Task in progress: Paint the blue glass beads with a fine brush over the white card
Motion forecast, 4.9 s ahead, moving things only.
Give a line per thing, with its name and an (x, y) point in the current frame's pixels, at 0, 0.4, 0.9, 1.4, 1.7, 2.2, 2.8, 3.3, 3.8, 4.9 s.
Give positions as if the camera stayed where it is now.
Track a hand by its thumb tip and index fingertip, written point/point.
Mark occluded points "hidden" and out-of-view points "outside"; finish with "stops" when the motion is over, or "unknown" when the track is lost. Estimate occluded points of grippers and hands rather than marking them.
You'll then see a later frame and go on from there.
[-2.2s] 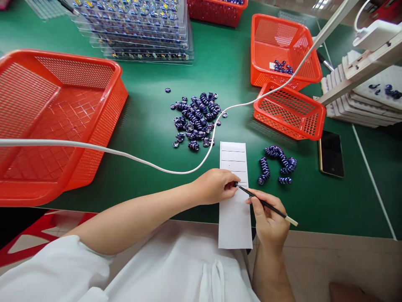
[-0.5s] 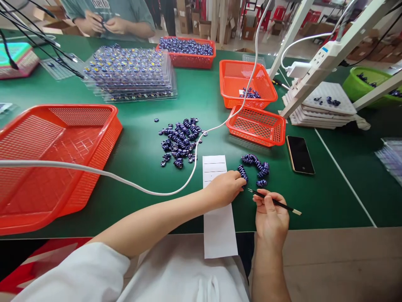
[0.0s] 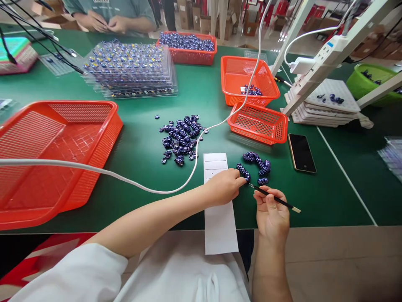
black fine-tipped tool with pale end: (274, 198) (271, 199) (247, 202) (239, 196) (240, 195) (243, 195) (245, 200) (243, 197) (251, 202) (249, 203)
small blue bead: hidden hidden (204, 184) hidden hidden hidden (222, 190) stops
left hand: (236, 186)/(240, 186) (231, 182)/(236, 184) (201, 187)/(208, 186) (203, 197)/(210, 196) (204, 197)/(209, 197) (203, 196)/(209, 197) (220, 191)/(225, 188) (221, 197)/(227, 191) (216, 195)/(225, 189) (216, 195)/(224, 190)
right hand: (270, 195)/(270, 192) (263, 196)/(264, 192) (233, 200)/(234, 195) (225, 193)/(229, 193) (226, 193)/(231, 193) (229, 192)/(232, 192) (237, 198)/(241, 198) (236, 196)/(239, 195) (239, 196)/(242, 197) (235, 198)/(238, 197)

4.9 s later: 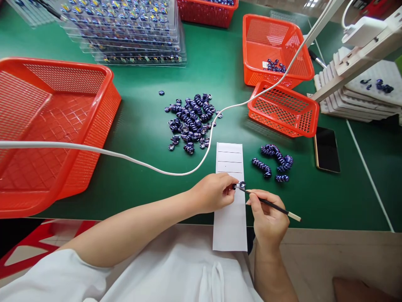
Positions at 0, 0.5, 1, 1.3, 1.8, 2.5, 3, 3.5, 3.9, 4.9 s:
black fine-tipped tool with pale end: (269, 203) (265, 206) (269, 207) (265, 204) (265, 206) (291, 209) (286, 207) (275, 195) (274, 196) (282, 200)
left hand: (230, 190)/(239, 185) (230, 190)/(238, 185) (229, 191)/(239, 186) (229, 191)/(239, 186) (229, 191)/(239, 187) (204, 161)/(206, 145) (241, 186)/(237, 186) (233, 201)/(235, 201) (231, 202)/(232, 200) (236, 197)/(236, 197)
right hand: (252, 196)/(255, 195) (248, 199)/(251, 197) (251, 200)/(254, 198) (249, 198)/(251, 197) (249, 199)/(251, 197) (277, 196)/(279, 197) (272, 198)/(275, 197) (259, 190)/(261, 190) (259, 190)/(260, 191) (269, 193)/(272, 194)

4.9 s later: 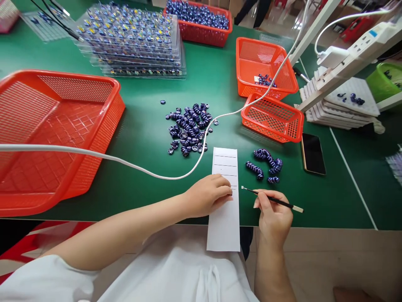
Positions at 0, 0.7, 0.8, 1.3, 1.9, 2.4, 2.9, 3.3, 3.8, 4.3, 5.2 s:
black fine-tipped tool with pale end: (273, 199) (270, 204) (268, 204) (266, 204) (265, 203) (263, 203) (261, 206) (264, 206) (261, 205) (261, 204) (287, 215)
left hand: (231, 197)/(231, 197) (233, 192)/(236, 187) (232, 192)/(237, 187) (230, 193)/(234, 187) (229, 191)/(236, 186) (229, 191)/(237, 187) (229, 191)/(236, 187) (228, 191)/(235, 186) (227, 192)/(235, 188) (227, 192)/(235, 188) (221, 168)/(228, 160)
right hand: (261, 192)/(264, 194) (256, 197)/(258, 197) (254, 197)/(257, 197) (250, 197)/(253, 197) (249, 196)/(252, 196) (248, 196)/(250, 196) (245, 199)/(247, 198) (248, 199)/(251, 196) (245, 199)/(247, 197) (246, 198)/(248, 196) (273, 202)/(278, 206)

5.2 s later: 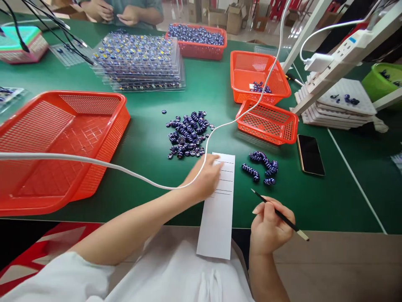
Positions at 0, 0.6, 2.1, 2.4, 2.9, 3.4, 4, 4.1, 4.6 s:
black fine-tipped tool with pale end: (280, 215) (277, 211) (275, 207) (261, 201) (258, 203) (257, 201) (257, 201) (257, 201) (262, 205)
short curved stack of blue beads: (251, 172) (244, 182) (250, 173) stops
left hand: (217, 171)/(223, 163) (233, 190)/(234, 186) (233, 180)/(238, 179) (212, 187)/(221, 185) (216, 200)/(225, 197) (217, 203)/(226, 197) (218, 202)/(226, 197) (217, 203)/(226, 197) (219, 190)/(224, 187)
right hand: (267, 202)/(272, 206) (265, 201)/(269, 203) (265, 201)/(268, 201) (250, 197)/(252, 195) (243, 197)/(245, 198) (242, 196)/(244, 197) (242, 195)/(244, 197) (242, 195)/(244, 197) (250, 197)/(254, 200)

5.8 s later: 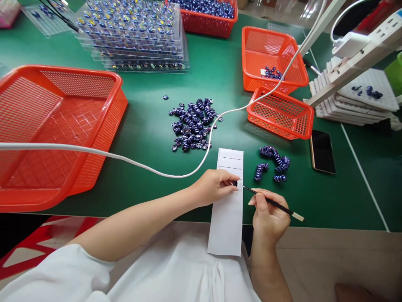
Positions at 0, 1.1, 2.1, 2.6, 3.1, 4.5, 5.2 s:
black fine-tipped tool with pale end: (274, 203) (267, 200) (270, 204) (263, 201) (263, 202) (298, 209) (269, 199)
left hand: (236, 189)/(240, 180) (234, 187)/(240, 182) (233, 186)/(238, 182) (232, 187)/(239, 182) (233, 187)/(239, 182) (245, 179)/(253, 179) (222, 199)/(235, 195)
right hand: (259, 193)/(262, 195) (252, 192)/(253, 191) (252, 195)/(255, 193) (248, 194)/(249, 192) (249, 194)/(250, 191) (286, 197)/(289, 199) (253, 194)/(254, 195)

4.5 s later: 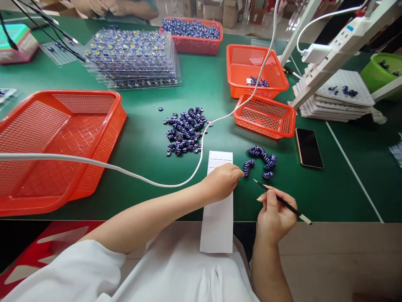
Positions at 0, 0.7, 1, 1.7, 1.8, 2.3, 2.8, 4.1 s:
black fine-tipped tool with pale end: (283, 201) (256, 195) (258, 196) (259, 196) (262, 197) (261, 199) (259, 198) (246, 196)
left hand: (235, 177)/(243, 178) (214, 198)/(226, 194) (213, 198)/(226, 194) (213, 197)/(226, 193) (214, 193)/(226, 190) (225, 190)/(229, 182) (225, 187)/(226, 183) (221, 191)/(229, 185)
right hand: (270, 191)/(274, 192) (241, 191)/(243, 193) (243, 191)/(244, 192) (246, 191)/(247, 192) (248, 191)/(250, 192) (248, 192)/(250, 194) (247, 192)/(250, 194) (238, 194)/(241, 193)

